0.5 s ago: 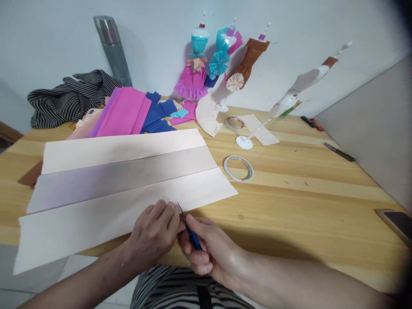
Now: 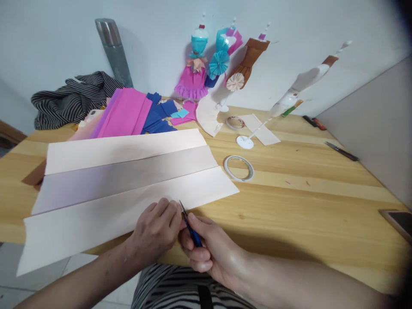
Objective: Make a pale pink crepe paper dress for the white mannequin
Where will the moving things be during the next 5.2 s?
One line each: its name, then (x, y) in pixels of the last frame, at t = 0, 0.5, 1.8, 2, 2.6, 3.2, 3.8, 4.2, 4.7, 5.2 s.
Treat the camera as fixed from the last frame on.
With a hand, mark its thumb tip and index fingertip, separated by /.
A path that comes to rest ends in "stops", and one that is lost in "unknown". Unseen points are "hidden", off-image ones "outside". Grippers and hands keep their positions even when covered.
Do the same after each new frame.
right hand: (187, 210)/(184, 228) (187, 213)/(186, 230) (189, 215)/(184, 229) (189, 215)/(183, 229) (188, 214)/(186, 229) (188, 212)/(186, 229) (189, 212)/(187, 229) (189, 213)/(186, 228) (191, 215)/(186, 229) (192, 216)/(187, 229)

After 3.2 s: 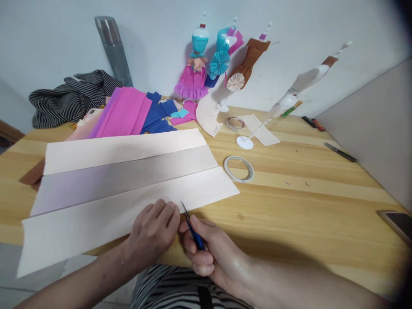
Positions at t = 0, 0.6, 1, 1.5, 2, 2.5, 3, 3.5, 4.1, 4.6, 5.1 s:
blue thread snips: (194, 231) (194, 230) (193, 230) (194, 231) (194, 232) (193, 230) (191, 224) (191, 222) (189, 216) stops
left hand: (176, 214)/(178, 210) (175, 214)/(178, 211) (177, 214)/(178, 211) (177, 213)/(178, 211) (176, 212)/(178, 211) (179, 214)/(180, 209) (178, 215)/(180, 212) (177, 216)/(181, 210) (180, 220)/(182, 213) (185, 226)/(183, 218) (181, 221)/(183, 217)
right hand: (188, 213)/(186, 230) (189, 212)/(187, 229) (189, 213)/(186, 228) (191, 215)/(186, 229) (192, 217)/(187, 229) (190, 213)/(186, 228) (185, 205)/(184, 224) (186, 210)/(185, 223) (185, 200)/(187, 220) (184, 198)/(188, 218) (184, 200)/(188, 223)

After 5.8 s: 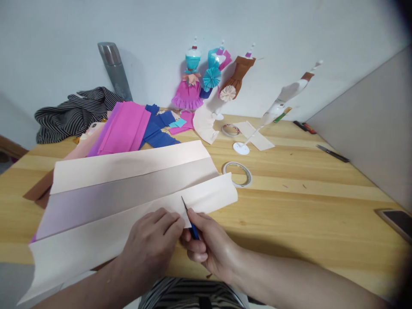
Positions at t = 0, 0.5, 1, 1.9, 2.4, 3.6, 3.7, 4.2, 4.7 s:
large pale pink crepe paper sheet: (130, 195) (131, 194) (133, 192) (133, 193) (133, 194) (134, 195) (134, 195) (139, 183) (147, 174)
blue thread snips: (191, 221) (192, 224) (195, 226) (191, 217) (192, 217) (191, 217) (192, 218) (197, 242) (218, 198)
left hand: (186, 231)/(188, 228) (178, 224)/(185, 229) (165, 211)/(173, 215) (163, 221)/(176, 222) (164, 226)/(177, 224) (166, 226)/(178, 225) (166, 227)/(178, 225) (154, 184)/(168, 179) (157, 163)/(162, 156)
right hand: (188, 207)/(188, 223) (190, 209)/(190, 226) (192, 212)/(185, 227) (187, 204)/(189, 220) (186, 203)/(193, 219) (185, 203)/(190, 220) (185, 204)/(190, 219) (190, 263)/(188, 255) (217, 203)/(204, 191)

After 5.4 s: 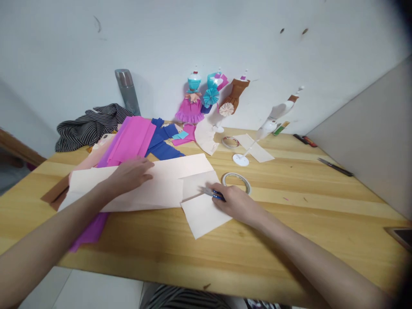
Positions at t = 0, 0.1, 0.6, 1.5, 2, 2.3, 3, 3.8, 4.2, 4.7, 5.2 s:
large pale pink crepe paper sheet: (151, 185) (150, 185) (151, 179) (153, 181) (150, 187) (149, 181) (146, 177) stops
blue thread snips: (213, 193) (214, 194) (222, 218) (218, 244) (220, 247) (220, 251) (240, 209) (225, 184) (223, 184) (222, 184) (225, 184)
left hand: (151, 174)/(152, 171) (149, 169)/(151, 163) (149, 156)/(145, 160) (135, 170)/(131, 177) (141, 179)/(135, 186) (138, 166)/(136, 170) (197, 289)/(202, 240) (211, 220)/(206, 221) (203, 176)/(212, 177) (207, 175)/(212, 177) (214, 211)/(205, 204)
right hand: (219, 197)/(208, 190) (220, 199)/(212, 198) (230, 221)/(219, 218) (232, 245)/(215, 238) (233, 249)/(223, 251) (235, 254)/(227, 258) (239, 217)/(240, 218) (232, 185)/(237, 189) (227, 185)/(232, 185) (225, 186)/(231, 186) (232, 189)/(238, 191)

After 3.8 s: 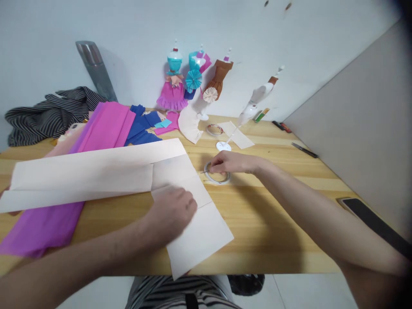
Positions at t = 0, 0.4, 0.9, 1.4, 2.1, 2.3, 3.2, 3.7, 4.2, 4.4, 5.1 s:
blue thread snips: (206, 172) (204, 172) (203, 173) (207, 172) (245, 176) (216, 182) (201, 176) stops
thin white tape roll: (217, 173) (217, 173) (217, 173) (217, 173) (235, 169) (230, 173) stops
left hand: (191, 208)/(188, 209) (185, 166)/(194, 166) (190, 165)/(194, 166) (196, 199)/(187, 193) (197, 224)/(195, 219) (203, 240)/(205, 210) (198, 192)/(190, 180) stops
right hand: (213, 173)/(218, 176) (209, 173)/(213, 172) (206, 174)/(212, 174) (213, 177)/(219, 178) (237, 178)/(238, 179) (217, 181)/(226, 187) (199, 178)/(208, 181) (201, 177)/(209, 181) (200, 178)/(208, 181) (198, 178)/(207, 181) (197, 178)/(206, 181)

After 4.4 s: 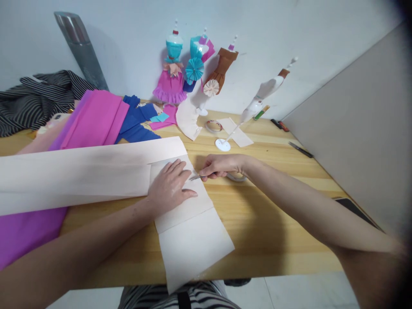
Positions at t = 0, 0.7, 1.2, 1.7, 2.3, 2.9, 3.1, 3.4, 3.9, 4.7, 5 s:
blue thread snips: (200, 176) (199, 176) (199, 177) (197, 178) (197, 179) (197, 178) (196, 179) (194, 179) stops
left hand: (195, 194)/(190, 177) (196, 194)/(190, 177) (195, 193)/(190, 177) (196, 194)/(190, 178) (195, 195)/(189, 178) (196, 196)/(188, 178) (196, 196)/(190, 175) (197, 196)/(191, 172) (198, 196)/(192, 171) (183, 196)/(180, 178) (184, 197)/(180, 179)
right hand: (197, 177)/(206, 180) (196, 178)/(205, 181) (195, 179)/(205, 181) (192, 180)/(205, 179) (191, 180)/(204, 179) (191, 180)/(205, 181) (193, 180)/(206, 180) (189, 181)/(198, 179) (190, 182)/(200, 180) (188, 182)/(201, 180) (186, 182)/(200, 181)

